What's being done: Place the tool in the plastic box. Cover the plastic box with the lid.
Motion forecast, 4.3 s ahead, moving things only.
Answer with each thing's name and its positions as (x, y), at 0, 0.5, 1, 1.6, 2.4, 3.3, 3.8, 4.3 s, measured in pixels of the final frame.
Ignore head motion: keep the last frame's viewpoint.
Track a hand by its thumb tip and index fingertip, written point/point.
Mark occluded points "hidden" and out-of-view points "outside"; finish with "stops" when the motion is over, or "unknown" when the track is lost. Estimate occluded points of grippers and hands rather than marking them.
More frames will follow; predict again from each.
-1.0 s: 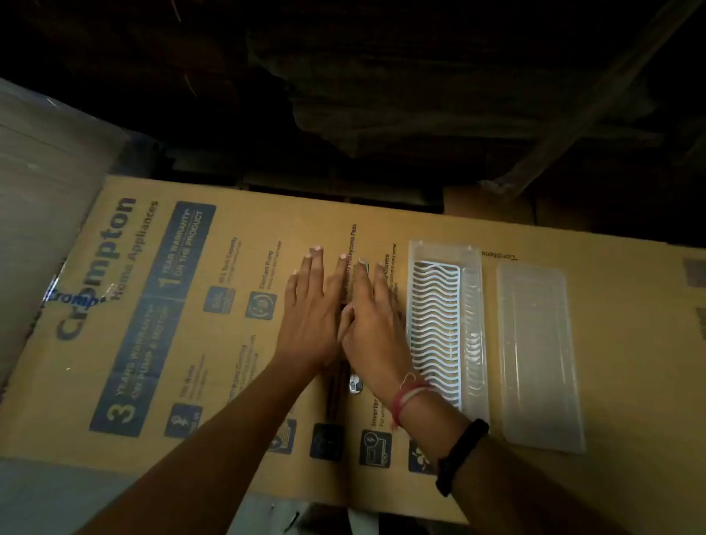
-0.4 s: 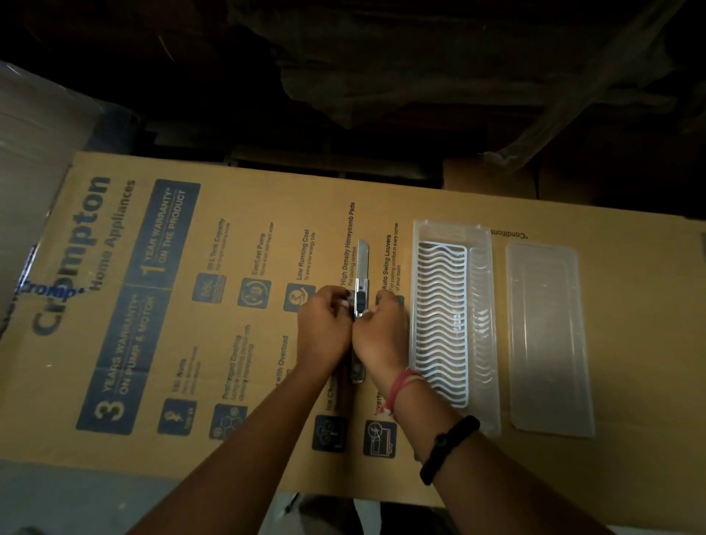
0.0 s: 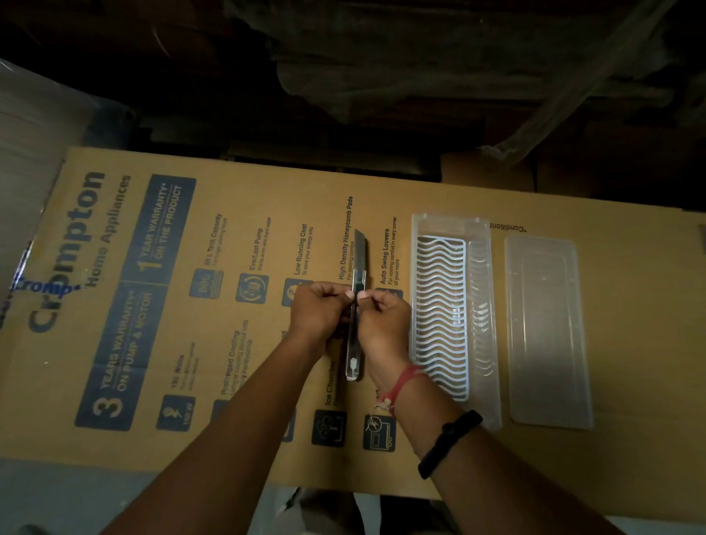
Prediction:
metal utility knife: (356, 306) (359, 306) (368, 306) (386, 314) (458, 311) (440, 318) stops
left hand: (349, 295)/(354, 295) (356, 278)/(363, 291) (367, 252)/(366, 267) (384, 295)/(393, 271) (456, 315)/(463, 294) (412, 294)/(414, 263) (421, 292)/(420, 264) (415, 297)/(413, 271)
right hand: (362, 293)/(354, 294) (357, 284)/(353, 288) (370, 308)/(368, 296) (388, 345)/(394, 316) (451, 338)/(452, 344) (467, 309)/(476, 302) (500, 342)/(551, 313) (521, 336)/(574, 303)

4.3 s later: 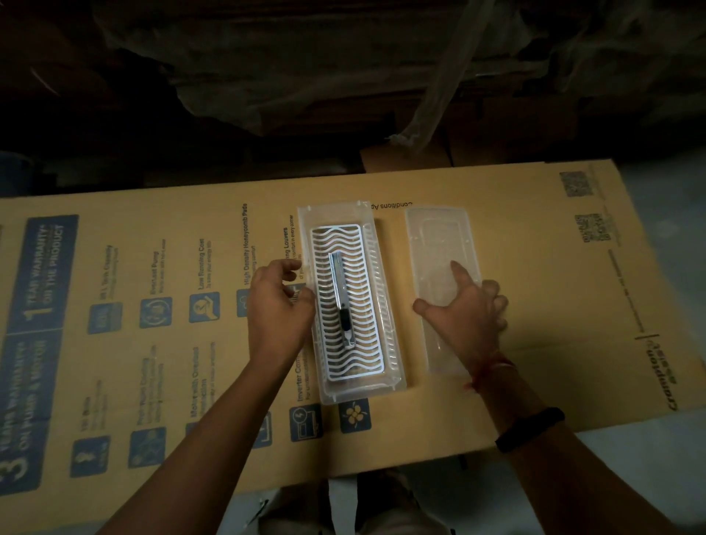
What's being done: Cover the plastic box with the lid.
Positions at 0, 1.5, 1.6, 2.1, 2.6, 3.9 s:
translucent plastic lid: (450, 287) (347, 298) (349, 299) (350, 302) (350, 296) (351, 296)
left hand: (304, 285)/(299, 261) (313, 295)/(311, 302) (313, 296)/(312, 303) (326, 363)/(319, 381) (334, 405)/(327, 411) (304, 188)/(290, 206)
right hand: (416, 300)/(458, 261) (388, 358)/(390, 368) (400, 379)/(393, 390) (391, 292)/(393, 294) (362, 189)/(374, 202) (362, 197)/(365, 212)

